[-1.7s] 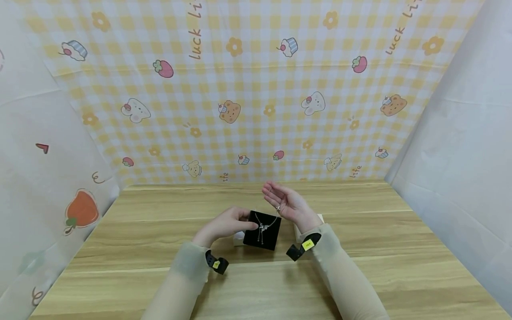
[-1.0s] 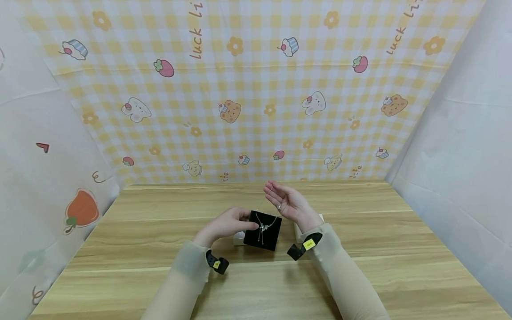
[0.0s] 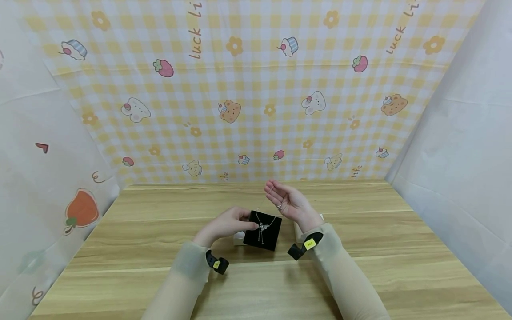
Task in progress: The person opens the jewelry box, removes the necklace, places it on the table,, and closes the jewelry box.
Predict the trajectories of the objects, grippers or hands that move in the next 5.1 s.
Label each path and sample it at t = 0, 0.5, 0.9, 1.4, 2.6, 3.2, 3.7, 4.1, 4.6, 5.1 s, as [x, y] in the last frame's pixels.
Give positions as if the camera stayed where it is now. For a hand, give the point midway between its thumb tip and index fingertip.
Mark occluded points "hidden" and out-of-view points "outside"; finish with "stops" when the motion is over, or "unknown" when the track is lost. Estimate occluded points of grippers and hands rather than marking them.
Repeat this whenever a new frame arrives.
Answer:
silver pendant necklace: [270, 224] [270, 224] [274, 224] [277, 222] [283, 206] [286, 202] [289, 200] stops
right hand: [269, 183] [270, 183] [270, 183] [269, 183] [273, 175] [277, 173] [280, 172] stops

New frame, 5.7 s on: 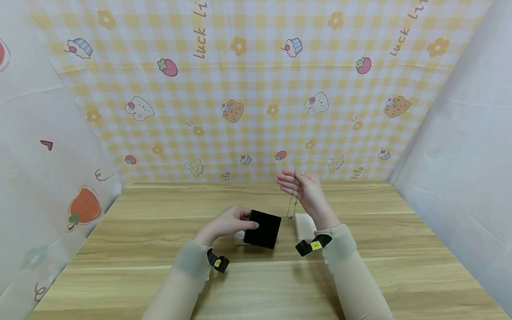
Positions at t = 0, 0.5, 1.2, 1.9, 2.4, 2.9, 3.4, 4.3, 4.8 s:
black square jewelry pad: [262, 229] [259, 227] [254, 222] [250, 218] [245, 214] stops
silver pendant necklace: [293, 200] [291, 199] [287, 197] [277, 188] [262, 182] [253, 182] [255, 183] [264, 188] [267, 191]
left hand: [250, 228] [247, 225] [240, 221] [239, 218] [231, 215] stops
right hand: [286, 170] [285, 171] [280, 168] [266, 160] [251, 157] [243, 158] [246, 161] [257, 164] [261, 165]

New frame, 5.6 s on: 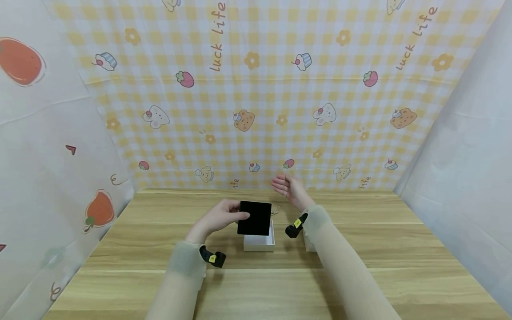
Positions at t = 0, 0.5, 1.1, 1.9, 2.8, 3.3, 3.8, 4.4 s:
right hand: [278, 175] [282, 178] [284, 181] [287, 185] [292, 189] [294, 189] [296, 188] [298, 188]

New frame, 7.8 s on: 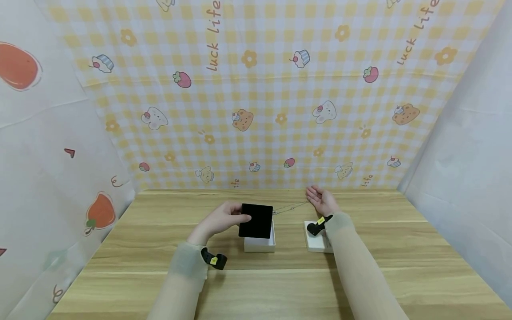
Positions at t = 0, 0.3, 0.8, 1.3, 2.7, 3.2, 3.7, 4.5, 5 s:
right hand: [314, 188] [313, 187] [312, 187] [314, 189] [319, 195] [321, 198] [319, 198] [320, 197] [318, 194]

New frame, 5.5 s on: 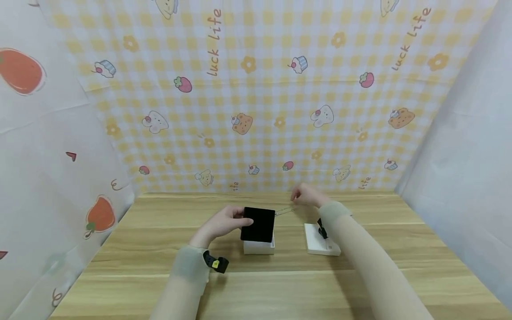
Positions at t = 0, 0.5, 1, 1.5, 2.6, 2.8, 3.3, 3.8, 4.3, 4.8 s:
right hand: [292, 201] [289, 209] [291, 211] [290, 211] [291, 210] [291, 210] [306, 202] [316, 199] [313, 194] [299, 190]

